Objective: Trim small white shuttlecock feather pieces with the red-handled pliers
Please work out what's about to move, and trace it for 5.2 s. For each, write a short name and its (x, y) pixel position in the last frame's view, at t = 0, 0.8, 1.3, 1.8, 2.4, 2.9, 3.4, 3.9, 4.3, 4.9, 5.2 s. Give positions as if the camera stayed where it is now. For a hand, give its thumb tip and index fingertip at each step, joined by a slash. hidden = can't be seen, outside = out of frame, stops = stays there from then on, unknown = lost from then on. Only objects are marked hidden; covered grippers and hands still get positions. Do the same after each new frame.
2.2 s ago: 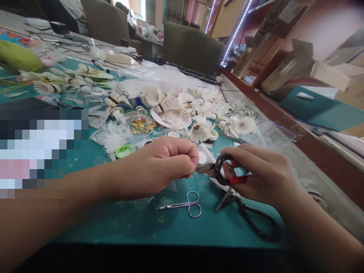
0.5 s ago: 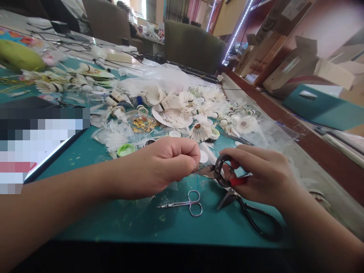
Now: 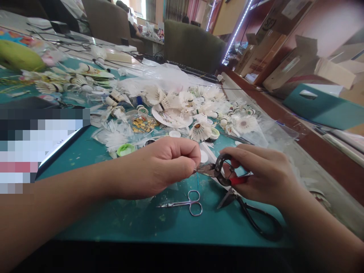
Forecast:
red-handled pliers: (223, 171) (223, 171) (222, 174) (222, 174) (222, 174) (223, 172) (228, 169) (230, 170) (230, 168) stops
left hand: (197, 166)/(185, 174) (197, 170)/(184, 175) (197, 172)/(179, 178) (199, 168)/(181, 178) (199, 169)/(179, 178) (193, 171)/(178, 180) (202, 169)/(203, 184) (204, 174)/(199, 179) (207, 174)/(195, 183) (202, 172)/(194, 178) (202, 173)/(193, 178)
right hand: (228, 164)/(220, 160) (227, 164)/(221, 160) (226, 166)/(219, 160) (226, 167)/(219, 161) (227, 166)/(220, 160) (228, 165)/(221, 161) (232, 160)/(225, 154) (233, 160)/(226, 152) (231, 160)/(225, 149) (235, 158)/(225, 152) (233, 157)/(226, 151)

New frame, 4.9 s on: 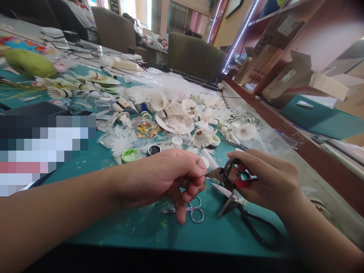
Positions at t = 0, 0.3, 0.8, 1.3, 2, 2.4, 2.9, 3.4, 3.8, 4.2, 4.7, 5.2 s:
left hand: (205, 179)/(198, 185) (205, 179)/(197, 184) (206, 180)/(191, 186) (207, 178)/(203, 184) (205, 175)/(198, 180) (208, 174)/(199, 179) (210, 172)/(202, 179) (210, 172)/(201, 178) (211, 172)/(202, 179) (210, 172)/(203, 179) (208, 175)/(204, 179) (210, 182)/(203, 183)
right hand: (235, 165)/(227, 159) (234, 165)/(227, 158) (231, 165)/(227, 158) (235, 164)/(227, 157) (231, 166)/(226, 157) (230, 168)/(223, 156) (229, 167)/(223, 157) (230, 166)/(222, 156) (232, 166)/(222, 155) (233, 165)/(223, 155) (239, 172)/(226, 162) (236, 174)/(224, 160)

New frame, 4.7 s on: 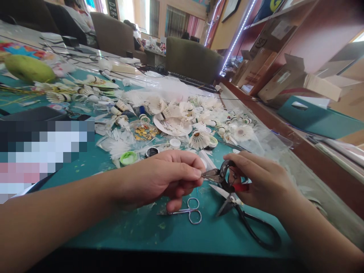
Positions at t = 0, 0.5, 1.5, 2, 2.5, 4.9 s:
red-handled pliers: (226, 177) (227, 179) (226, 179) (227, 177) (246, 145) (229, 152)
left hand: (205, 177)/(201, 181) (207, 183)/(200, 184) stops
right hand: (236, 173)/(223, 163) (234, 175)/(221, 161) (231, 176)/(217, 162) (230, 172)/(220, 164) (240, 148)/(240, 128) (230, 156)/(225, 146)

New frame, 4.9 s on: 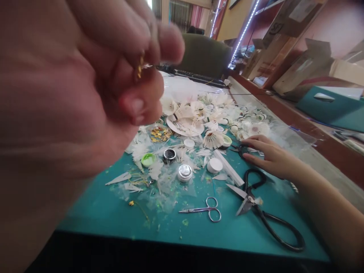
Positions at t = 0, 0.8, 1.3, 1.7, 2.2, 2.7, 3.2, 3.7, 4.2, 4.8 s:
right hand: (244, 154)/(239, 144) (237, 150)/(236, 141) (242, 149)/(241, 140) (252, 169)/(246, 173) (260, 206)/(248, 208) (259, 194)/(258, 203) (253, 202)/(254, 209) (236, 203)/(238, 211) (234, 191)/(235, 197) (231, 195)/(233, 205)

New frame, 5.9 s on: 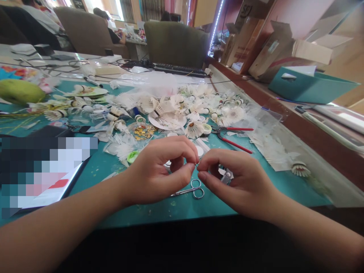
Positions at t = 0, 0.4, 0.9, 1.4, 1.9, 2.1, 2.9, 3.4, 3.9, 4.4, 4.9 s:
red-handled pliers: (225, 134) (225, 134) (225, 134) (225, 134) (225, 134) (225, 134) (225, 135) (230, 135) (236, 123) (231, 124) (220, 150)
small gold jewelry piece: (196, 165) (197, 164) (198, 168) (196, 160) (192, 164) (191, 164) (192, 165) (191, 169) (189, 169) (187, 164) hidden
small white feather piece: hidden hidden (203, 173) (203, 168) (201, 170) (200, 169) (196, 168) (193, 172) (191, 174) (190, 171) hidden
left hand: (191, 165)/(196, 173) (192, 166)/(197, 171) (201, 159)/(204, 163) (202, 153)/(199, 155) (199, 153)/(200, 155) (199, 153)/(201, 155) (200, 156)/(201, 156) (201, 158)/(200, 155) (201, 160)/(201, 157) (199, 154)/(199, 152) (197, 154)/(197, 157)
right hand: (200, 174)/(202, 180) (199, 170)/(200, 173) (201, 164)/(204, 163) (229, 160)/(223, 139) (227, 154)/(224, 130) (227, 152)/(227, 128) (226, 143)/(227, 131) (226, 142)/(229, 128) (235, 130)/(232, 121) (230, 140)/(221, 114) (222, 146)/(209, 134)

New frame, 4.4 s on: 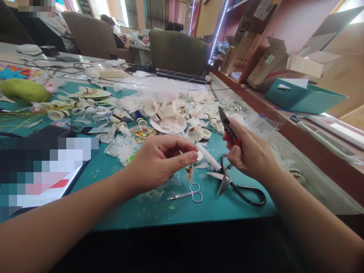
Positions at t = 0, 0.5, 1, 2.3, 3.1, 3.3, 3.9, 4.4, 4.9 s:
red-handled pliers: (230, 130) (219, 155) (216, 154) (212, 151) (219, 172) (218, 169) (218, 169) (217, 168) (218, 165)
left hand: (200, 158)/(200, 156) (198, 158)/(198, 161) (196, 158)/(197, 161) (187, 151)/(189, 154) (191, 155)/(195, 159) (190, 155)/(195, 160) (191, 158)/(195, 162) (191, 157)/(196, 161) (188, 155)/(193, 160)
right hand: (229, 146)/(221, 121) (221, 151)/(210, 140) (218, 153)/(208, 142) (222, 149)/(211, 139) (222, 189)/(211, 187) (226, 186)/(212, 186) (226, 185)/(214, 188) (224, 182)/(212, 187) (215, 179)/(223, 185)

